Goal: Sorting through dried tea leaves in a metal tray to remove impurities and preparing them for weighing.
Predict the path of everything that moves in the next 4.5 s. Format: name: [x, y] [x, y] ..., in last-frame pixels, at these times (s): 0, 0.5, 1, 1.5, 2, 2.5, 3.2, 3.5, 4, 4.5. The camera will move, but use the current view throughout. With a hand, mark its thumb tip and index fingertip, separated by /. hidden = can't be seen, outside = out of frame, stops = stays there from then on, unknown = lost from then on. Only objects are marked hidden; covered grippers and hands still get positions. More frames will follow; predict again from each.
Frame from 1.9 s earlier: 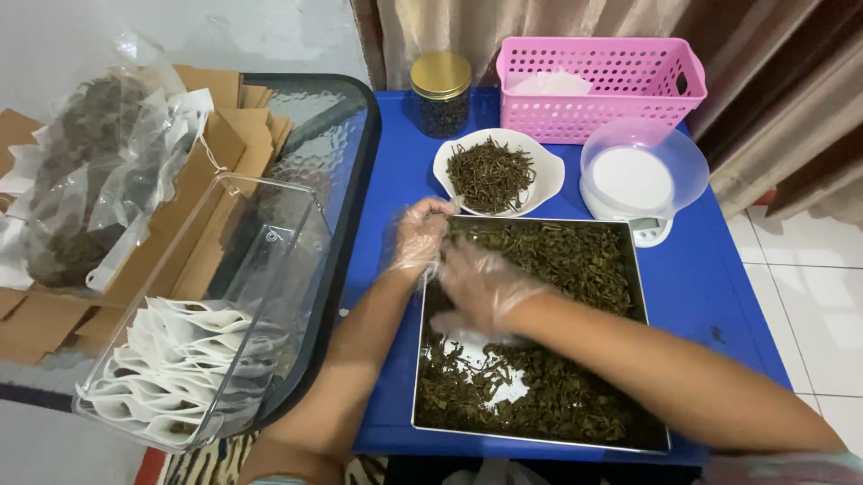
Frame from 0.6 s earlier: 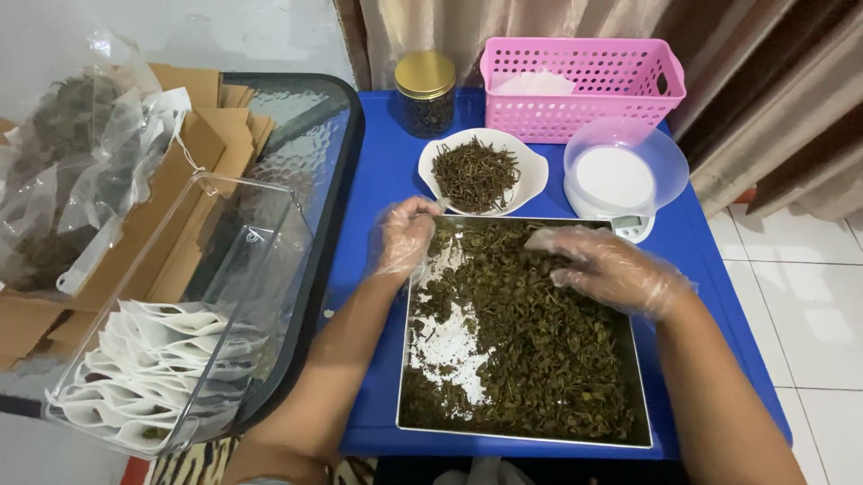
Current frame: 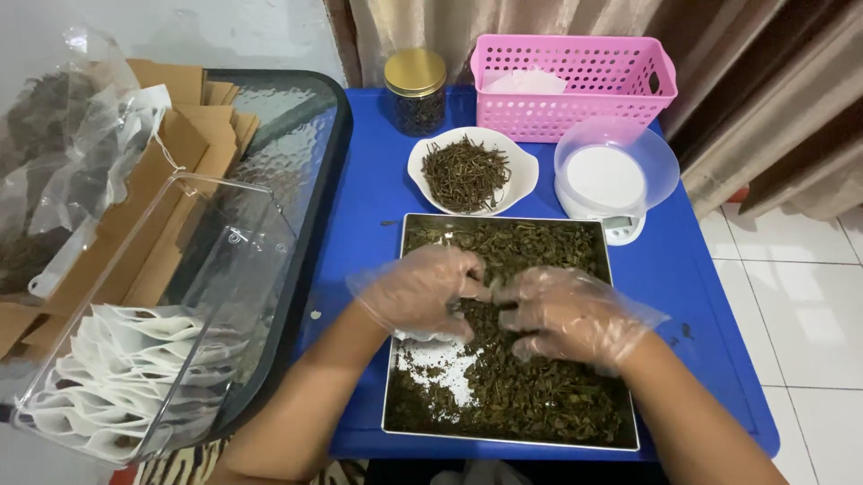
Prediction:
left hand: [469, 332]/[483, 293] [481, 295]/[486, 288] [471, 272]/[484, 271] [481, 344]/[511, 296] [482, 296]/[500, 286] [490, 309]/[510, 277] [487, 282]/[506, 251] [502, 291]/[518, 267] [497, 301]/[502, 300] [488, 341]/[483, 315]
right hand: [513, 347]/[501, 326] [521, 273]/[516, 261] [543, 258]/[532, 239] [518, 331]/[528, 290] [525, 279]/[514, 267] [497, 308]/[486, 291] [503, 316]/[497, 286] [512, 301]/[502, 295] [531, 256]/[529, 251] [559, 251]/[539, 252]

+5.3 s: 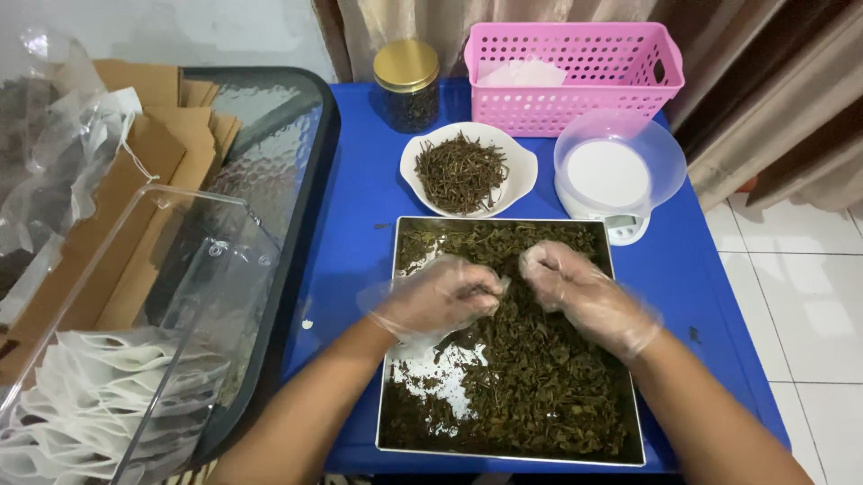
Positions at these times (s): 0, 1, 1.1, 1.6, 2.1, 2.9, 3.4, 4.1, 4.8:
left hand: [492, 300]/[497, 300] [500, 298]/[505, 289] [498, 297]/[507, 289] [497, 314]/[507, 302] [497, 296]/[511, 273] [497, 316]/[519, 278] [518, 365]/[542, 350] [497, 304]/[503, 306] [495, 292]/[514, 296]
right hand: [531, 269]/[520, 276] [514, 295]/[499, 287] [516, 290]/[499, 283] [486, 311]/[483, 302] [522, 281]/[511, 273] [557, 315]/[559, 308] [539, 294]/[542, 295] [534, 276]/[515, 285] [527, 283]/[511, 283]

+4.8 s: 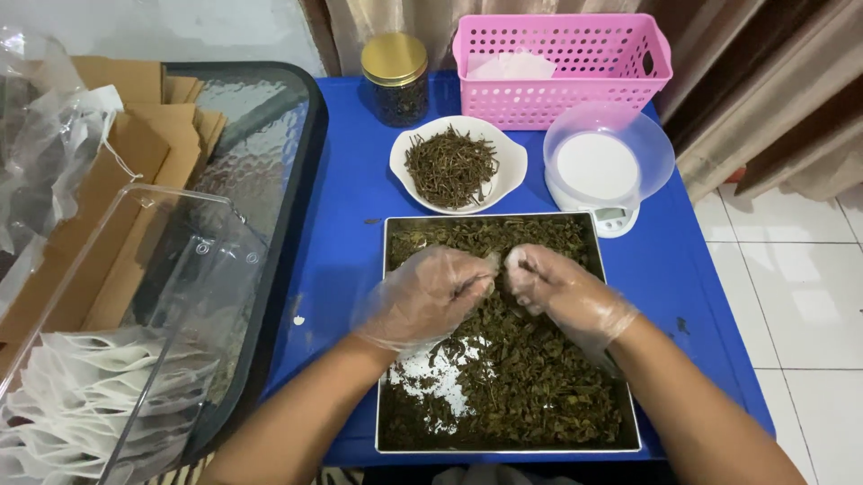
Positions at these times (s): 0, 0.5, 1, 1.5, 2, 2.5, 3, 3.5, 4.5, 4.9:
left hand: [481, 284]/[500, 288] [487, 303]/[498, 310] [488, 298]/[495, 298] [496, 376]/[502, 371] [492, 298]/[504, 299] [488, 291]/[492, 273] [490, 278]/[490, 267] [484, 412]/[534, 398] [486, 289]/[493, 251] [498, 308]/[506, 264]
right hand: [515, 274]/[499, 275] [502, 286]/[486, 291] [510, 272]/[497, 278] [526, 243]/[517, 252] [520, 246]/[503, 255] [508, 268]/[499, 261] [505, 273]/[499, 268] [523, 251]/[516, 252] [503, 267]/[498, 255] [493, 291]/[493, 272]

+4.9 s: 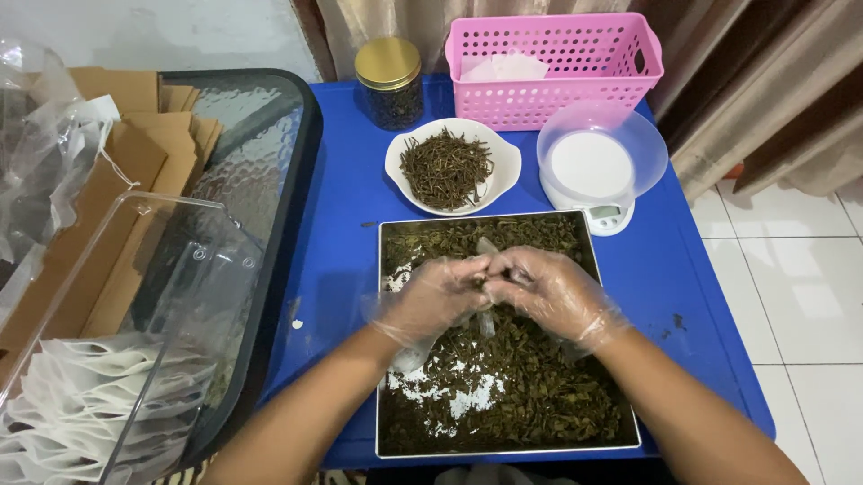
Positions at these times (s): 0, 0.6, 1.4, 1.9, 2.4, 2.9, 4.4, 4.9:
left hand: [494, 307]/[501, 264] [475, 287]/[494, 250] [482, 332]/[495, 317] [469, 310]/[481, 296] [461, 299]/[481, 280] [454, 295]/[482, 278] [458, 299]/[480, 280] [461, 290]/[476, 285]
right hand: [487, 291]/[488, 273] [538, 236]/[530, 247] [539, 244]/[529, 235] [487, 168]/[471, 139] [477, 166]/[480, 154] [506, 253]/[496, 235] [493, 249]/[485, 244] [517, 248]/[510, 226]

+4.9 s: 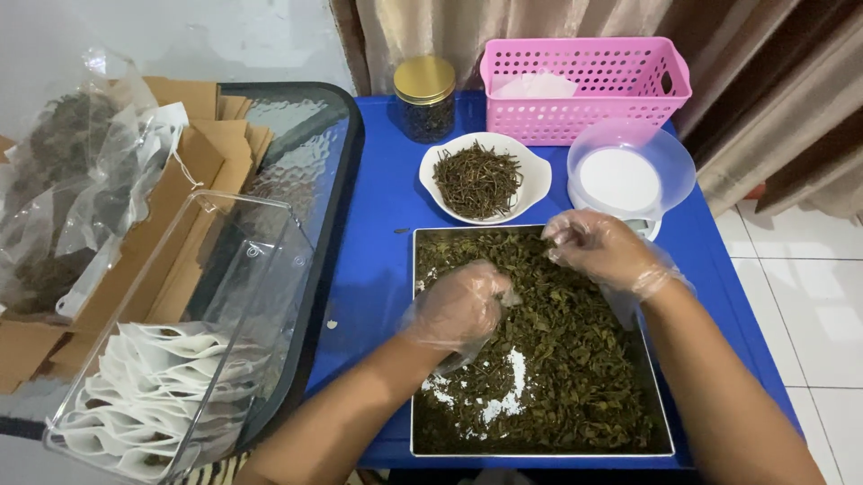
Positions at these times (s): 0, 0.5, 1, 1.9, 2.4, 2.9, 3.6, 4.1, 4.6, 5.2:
pile of dried green tea leaves: [539, 342] [539, 342] [541, 348] [534, 350] [536, 354] [530, 354] [520, 346] [524, 346] stops
left hand: [496, 296]/[511, 291] [502, 277]/[509, 277] [514, 324]/[517, 284] [484, 259]/[482, 272] [483, 266]/[493, 259] [504, 291]/[516, 292] [514, 285]/[529, 265] [517, 297]/[530, 280] [511, 306]/[516, 289] [540, 344]/[530, 320]
right hand: [552, 257]/[545, 235] [559, 302]/[574, 279] [588, 272]/[588, 256] [547, 345]/[518, 324] [568, 301]/[566, 272] [560, 405]/[562, 315] [550, 323]/[528, 285] [563, 275]/[543, 241] [574, 287]/[556, 275] [556, 294]/[551, 291]

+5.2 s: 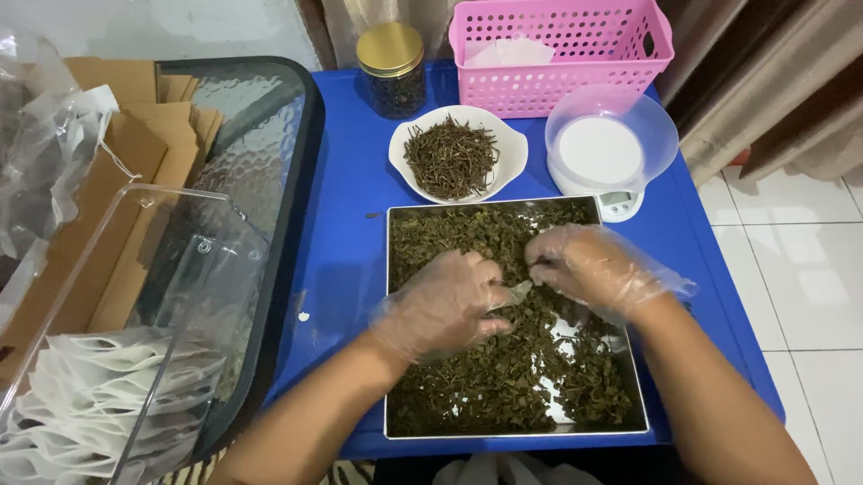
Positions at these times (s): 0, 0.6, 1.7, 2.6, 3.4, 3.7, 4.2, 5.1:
left hand: [516, 328]/[506, 303] [498, 301]/[490, 296] [487, 264]/[489, 277] [491, 266]/[490, 277] [455, 256]/[475, 247] [453, 243]/[466, 241] [480, 290]/[465, 279] [471, 270]/[469, 268]
right hand: [532, 274]/[527, 271] [565, 300]/[556, 308] [541, 348]/[527, 346] [501, 272]/[489, 270] [482, 176]/[459, 148] [510, 203]/[502, 193] [503, 279]/[505, 266] [517, 257]/[505, 221]

